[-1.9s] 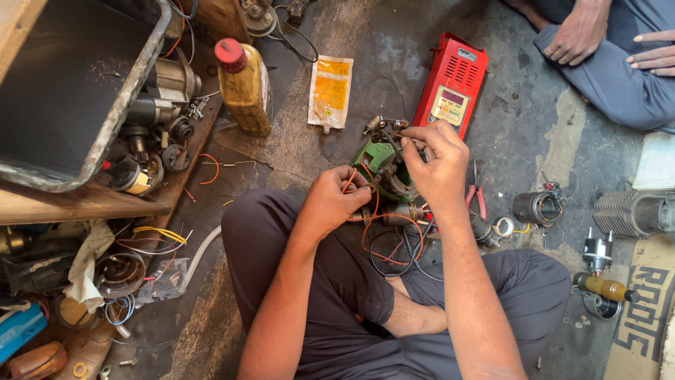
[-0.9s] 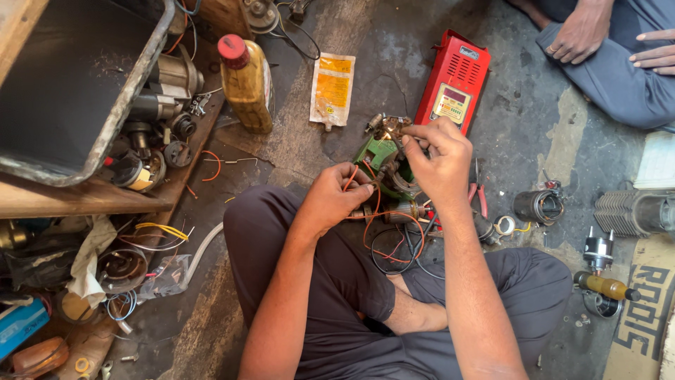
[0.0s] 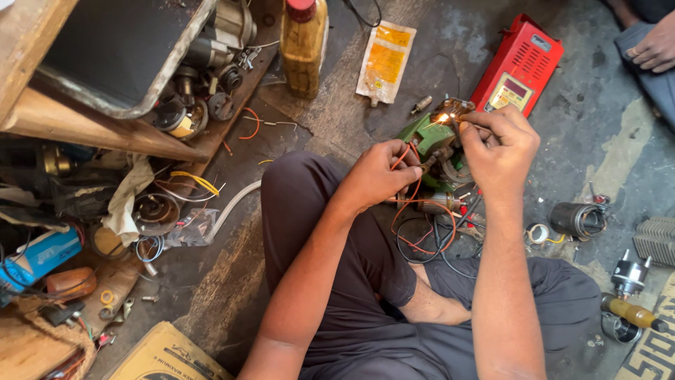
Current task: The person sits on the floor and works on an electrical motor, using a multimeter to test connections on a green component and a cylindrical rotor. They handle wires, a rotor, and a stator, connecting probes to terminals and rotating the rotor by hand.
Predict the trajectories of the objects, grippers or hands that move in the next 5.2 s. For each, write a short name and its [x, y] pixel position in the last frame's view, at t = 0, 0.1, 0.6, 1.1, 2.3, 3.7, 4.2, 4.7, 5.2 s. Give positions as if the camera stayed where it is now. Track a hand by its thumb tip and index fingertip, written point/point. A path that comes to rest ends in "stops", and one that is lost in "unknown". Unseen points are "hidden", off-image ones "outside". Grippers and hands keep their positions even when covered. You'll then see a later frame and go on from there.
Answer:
long orange wire: [420, 201] [420, 201] [430, 199] [433, 201] [431, 203] [435, 201] stops
pinkish red probe wire: [477, 128] [483, 127] [487, 128] [480, 130] [489, 132] [510, 169] [498, 148] [560, 154] [497, 167]
right hand: [466, 124]/[469, 114] [473, 121]/[477, 113] [473, 122]/[476, 116] [466, 127]/[468, 119] [477, 127]/[479, 121] [500, 165]/[503, 155] [470, 153]/[480, 140] [549, 155]/[539, 154] [483, 160]/[491, 148]

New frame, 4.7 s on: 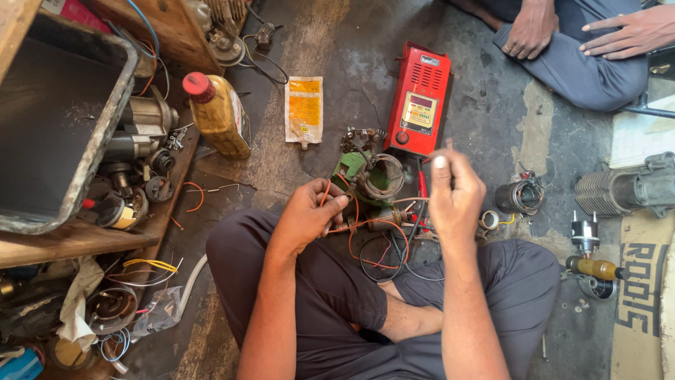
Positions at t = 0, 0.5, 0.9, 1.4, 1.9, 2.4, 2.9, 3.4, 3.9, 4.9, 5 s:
pinkish red probe wire: [448, 153] [405, 177] [404, 173] [411, 203] [418, 196] [411, 202] [442, 183] [435, 189] stops
right hand: [439, 157]/[434, 157] [391, 175]/[395, 162] [398, 171]/[399, 165] [402, 202]/[404, 196] [405, 195]/[405, 189] [400, 200]/[402, 194] [433, 181]/[437, 174] [426, 184]/[427, 177] [418, 182]/[418, 175] [420, 181]/[425, 177] [419, 180]/[424, 176]

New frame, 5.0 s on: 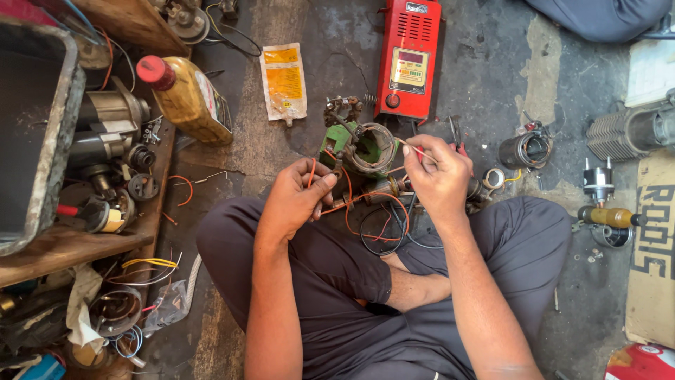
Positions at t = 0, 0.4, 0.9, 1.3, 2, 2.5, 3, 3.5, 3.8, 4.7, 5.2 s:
pinkish red probe wire: [423, 154] [422, 154] [422, 155] [419, 155] [420, 155] [423, 160] [419, 155] [418, 154] [417, 154] [397, 121] [387, 128]
left hand: [333, 178]/[331, 178] [332, 177]/[330, 177] [332, 176]/[328, 176] [331, 176]/[329, 171] [328, 180]/[331, 165] [327, 180]/[325, 156] stops
right hand: [407, 148]/[412, 143] [407, 148]/[410, 143] [406, 149]/[410, 145] [406, 151]/[410, 146] [408, 150]/[413, 145] [411, 151]/[418, 149] [406, 150]/[410, 148] [406, 151]/[410, 147] [406, 150]/[411, 147] [387, 122]/[389, 113] [377, 131]/[378, 122]

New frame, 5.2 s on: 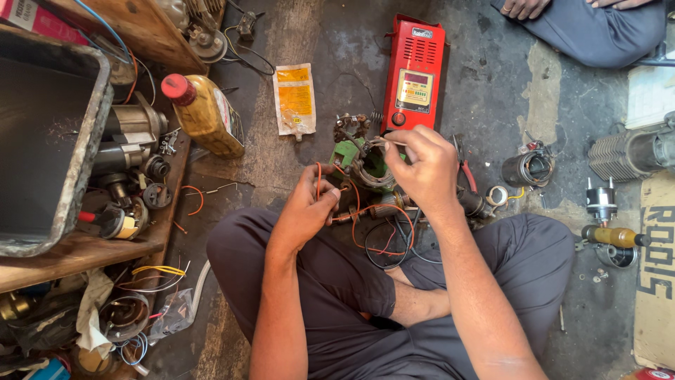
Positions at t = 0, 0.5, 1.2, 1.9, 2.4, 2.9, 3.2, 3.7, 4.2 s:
cylindrical stator housing with brush holder: [374, 165] [374, 165] [374, 165] [374, 165] [374, 165] [374, 165] [373, 163] [454, 216] [574, 322]
long orange wire: [377, 206] [376, 205] [378, 205] [378, 210] [379, 212] [363, 261] [355, 251] [382, 232] [363, 227]
pinkish red probe wire: [398, 144] [422, 139] [424, 170] [448, 226] [439, 215] stops
left hand: [337, 192]/[335, 170] [337, 192]/[335, 171] [337, 190]/[334, 170] [336, 190]/[332, 170] [334, 189]/[327, 170] [287, 264]/[271, 246] [250, 266]/[249, 242] [334, 244]/[306, 225] [610, 225]/[645, 236]
right hand: [388, 147]/[389, 138] [411, 139]/[411, 130] [414, 163]/[413, 157] [467, 242]/[499, 222] [492, 284]/[499, 304] [461, 263]/[473, 268] [378, 207]/[414, 147] [453, 250]/[468, 195] [544, 343]/[587, 282]

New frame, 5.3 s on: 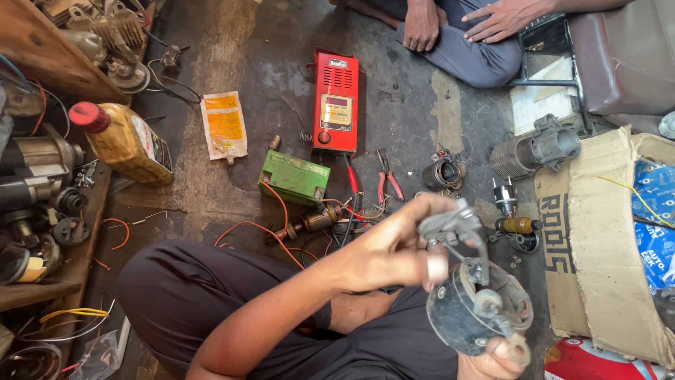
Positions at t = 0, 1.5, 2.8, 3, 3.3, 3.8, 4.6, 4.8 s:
cylindrical stator housing with brush holder: [477, 304] [427, 285] [431, 283] [437, 283] [433, 292] [425, 326] [417, 338] [417, 338]
left hand: [434, 255]/[459, 213] [407, 223]/[419, 202] [410, 217]/[416, 194] [413, 220]/[419, 199] [409, 229]/[423, 201] [413, 269]/[425, 250] [412, 295]/[422, 252] [405, 298]/[418, 255]
right hand: [475, 367]/[472, 281] [413, 320]/[435, 249] [419, 317]/[438, 246] [425, 318]/[438, 246] [410, 322]/[450, 247] [412, 299]/[456, 271] [421, 312]/[448, 276] [410, 318]/[447, 274]

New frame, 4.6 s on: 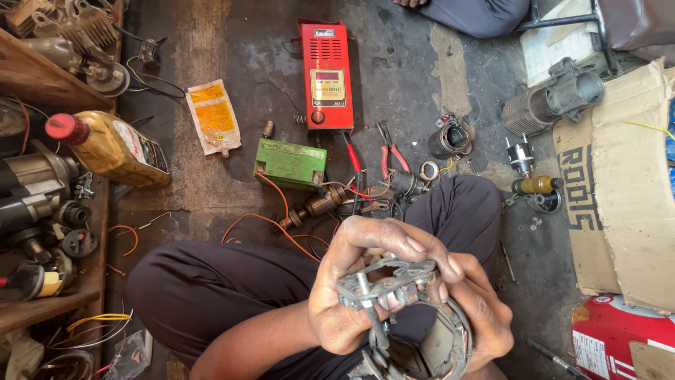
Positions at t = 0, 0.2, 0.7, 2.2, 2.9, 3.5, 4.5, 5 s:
cylindrical stator housing with brush holder: [416, 332] [415, 334] [416, 326] [392, 219] [459, 209] [421, 244] [432, 265] [430, 276]
left hand: [399, 297]/[407, 249] [391, 303]/[403, 253] [395, 304]/[411, 255] [323, 168]/[365, 156] [404, 190]/[385, 125] [443, 275]/[413, 183] [440, 271]/[414, 203] [408, 254]/[411, 232]
right hand: [419, 304]/[445, 264] [407, 312]/[443, 263] [404, 299]/[434, 257] [438, 257]/[422, 181] [474, 198]/[499, 167] [451, 250]/[477, 204] [486, 303]/[497, 289] [457, 330]/[470, 318]

